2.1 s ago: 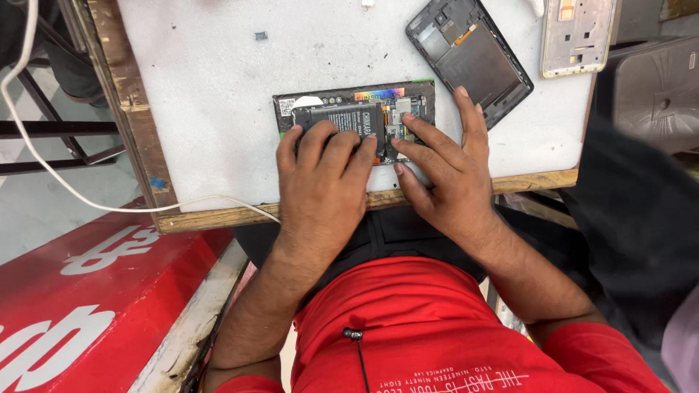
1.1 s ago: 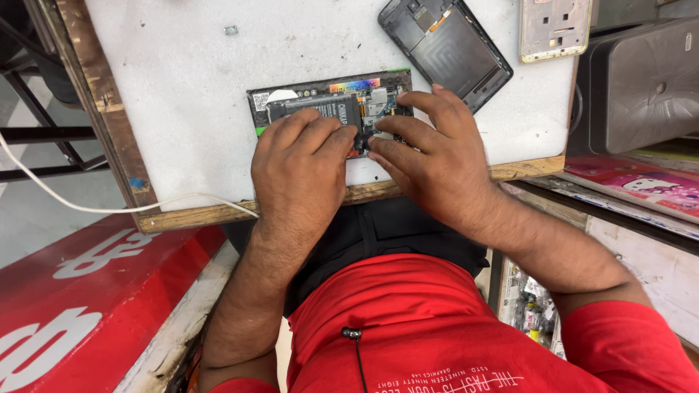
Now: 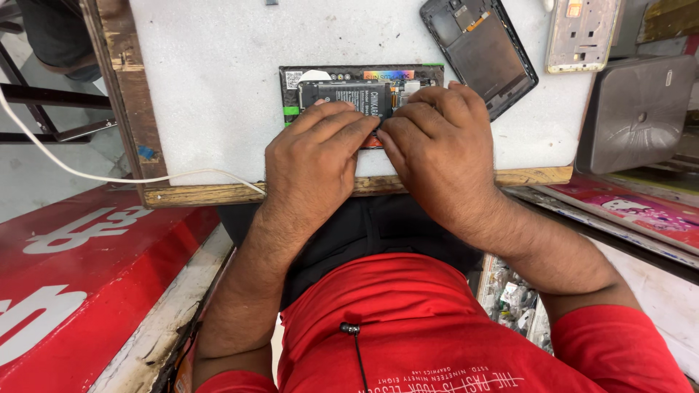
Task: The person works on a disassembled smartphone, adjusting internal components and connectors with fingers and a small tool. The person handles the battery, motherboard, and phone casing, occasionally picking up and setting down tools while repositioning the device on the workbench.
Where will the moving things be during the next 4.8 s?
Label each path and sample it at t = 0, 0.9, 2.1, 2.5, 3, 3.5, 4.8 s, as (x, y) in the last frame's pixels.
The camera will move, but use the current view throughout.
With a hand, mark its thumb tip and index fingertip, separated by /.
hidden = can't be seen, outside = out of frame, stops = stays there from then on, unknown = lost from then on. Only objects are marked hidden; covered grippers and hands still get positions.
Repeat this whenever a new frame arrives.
opened smartphone with exposed battery and motherboard: (363, 111) (367, 111) (364, 111) (362, 110) (362, 110) (369, 109) (380, 107)
small flat black piece: hidden hidden (418, 134) (444, 171) (434, 187) (432, 175) (478, 158)
left hand: (360, 135)/(371, 116) (362, 138)/(372, 116) (361, 140)/(372, 116) (404, 163)/(405, 136) (414, 195)/(411, 191) (387, 172)/(388, 164) (381, 147)/(384, 138)
right hand: (380, 136)/(390, 123) (386, 138)/(397, 124) (431, 144)/(435, 143) (464, 172)/(460, 177) (449, 190)/(445, 191) (438, 177)/(448, 181) (497, 144)/(494, 144)

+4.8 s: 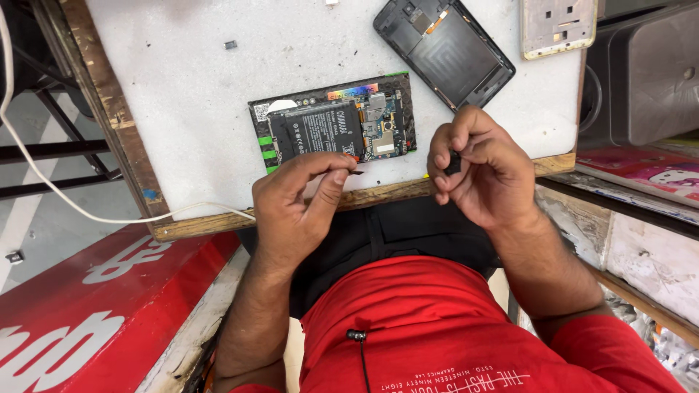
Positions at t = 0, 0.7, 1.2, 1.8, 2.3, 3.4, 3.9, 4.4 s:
small flat black piece: (452, 163) (412, 168) (409, 166) (410, 166) (410, 166) (404, 163) (419, 162) hidden
left hand: (344, 169)/(346, 160) (364, 155)/(366, 147) (364, 144)/(356, 139) (370, 153)/(364, 149) (369, 153)/(365, 151) (362, 177)/(361, 144) (377, 189)/(361, 148) (338, 184)/(336, 174)
right hand: (470, 146)/(465, 148) (425, 163)/(413, 124) (421, 159)/(412, 118) (425, 161)/(410, 122) (423, 158)/(409, 123) (419, 159)/(411, 107) (436, 158)/(433, 98) (409, 176)/(404, 133)

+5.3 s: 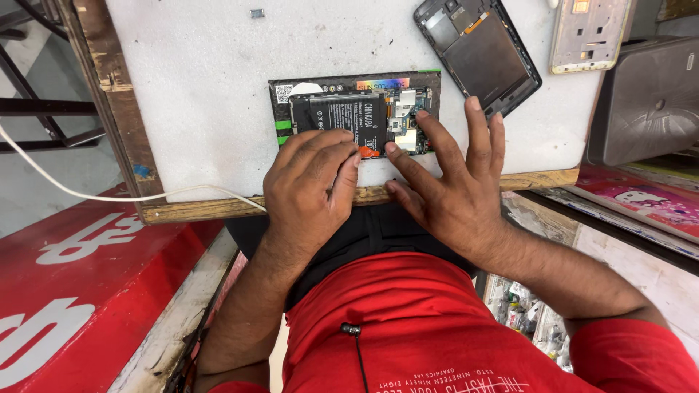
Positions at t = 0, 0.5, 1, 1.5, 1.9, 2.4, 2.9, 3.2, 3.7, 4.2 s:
opened smartphone with exposed battery and motherboard: (359, 124) (359, 127) (357, 128) (353, 120) (360, 113) (368, 114) (368, 114) (368, 114) (374, 104) (381, 97)
small flat black piece: hidden hidden hidden hidden hidden (377, 185) (391, 192) (395, 204) hidden hidden
left hand: (357, 154)/(352, 143) (357, 156)/(353, 146) (356, 151)/(353, 142) (358, 150)/(353, 138) (350, 164)/(341, 150) (377, 181)/(369, 164) (375, 196)/(361, 151) (393, 209)/(386, 198) (396, 145)/(392, 130) (395, 133)/(406, 119)
right hand: (392, 189)/(393, 151) (397, 190)/(387, 153) (418, 176)/(399, 152) (407, 169)/(396, 145) (401, 174)/(396, 143) (420, 183)/(412, 169) (406, 200)/(405, 191) (404, 212)/(405, 202) (427, 157)/(420, 141) (430, 153)/(435, 149)

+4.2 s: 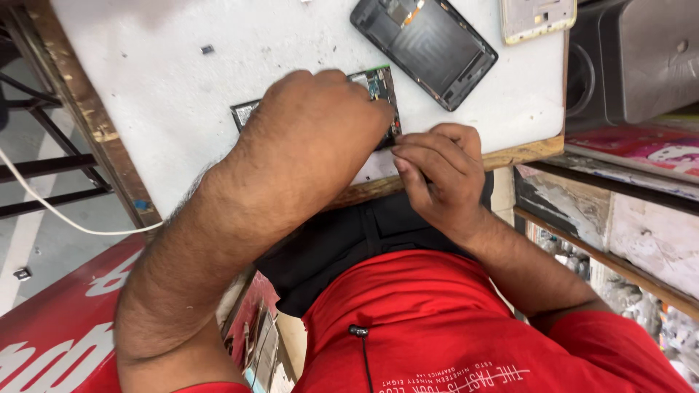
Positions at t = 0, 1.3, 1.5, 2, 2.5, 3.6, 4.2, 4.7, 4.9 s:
opened smartphone with exposed battery and motherboard: (328, 111) (317, 128) stops
small flat black piece: hidden (364, 167) (356, 167) (386, 168) (350, 157) (360, 138) stops
left hand: (350, 142)/(358, 127) (355, 171)/(347, 166) (343, 175)/(337, 172) (345, 173)/(335, 148) (345, 148)/(337, 144) (358, 130)/(345, 127) (357, 129)/(344, 117) (359, 127)/(345, 103) (357, 123)/(334, 104)
right hand: (395, 154)/(397, 150) (377, 166)/(381, 159) (400, 147)/(393, 130) (398, 165)/(394, 161) (400, 156)/(386, 139) (373, 167)/(367, 153) stops

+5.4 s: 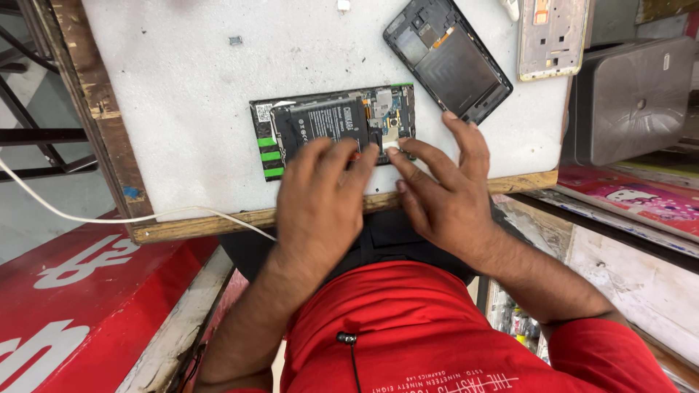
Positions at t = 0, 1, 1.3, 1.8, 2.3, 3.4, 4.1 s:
left hand: (362, 175)/(371, 146) (391, 197)/(382, 154) (392, 201)/(379, 161) (389, 197)/(376, 149) (403, 196)/(384, 135) (400, 202)/(373, 132) (355, 188)/(335, 138)
right hand: (401, 183)/(390, 155) (384, 142)/(388, 127) (383, 137)/(392, 127) (402, 154)/(391, 131) (396, 177)/(392, 154) (386, 180)/(386, 148) (386, 185)/(388, 140)

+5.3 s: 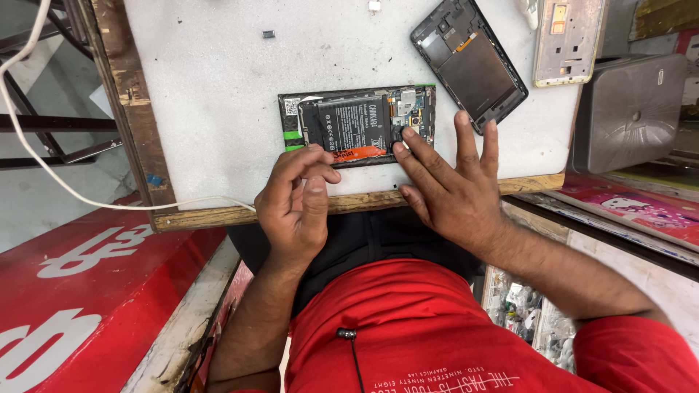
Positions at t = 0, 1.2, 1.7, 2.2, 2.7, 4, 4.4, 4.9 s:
left hand: (319, 178)/(319, 150) (267, 190)/(281, 167) (315, 180)/(325, 164) (408, 193)/(400, 142) (411, 188)/(400, 135) (374, 167)/(368, 128) (364, 163)/(366, 126) (367, 161)/(361, 125)
right hand: (399, 185)/(400, 147) (401, 188)/(400, 150) (397, 185)/(396, 147) (422, 170)/(428, 130) (426, 167)/(430, 126) (398, 180)/(395, 148) (398, 184)/(390, 153) (396, 178)/(393, 149)

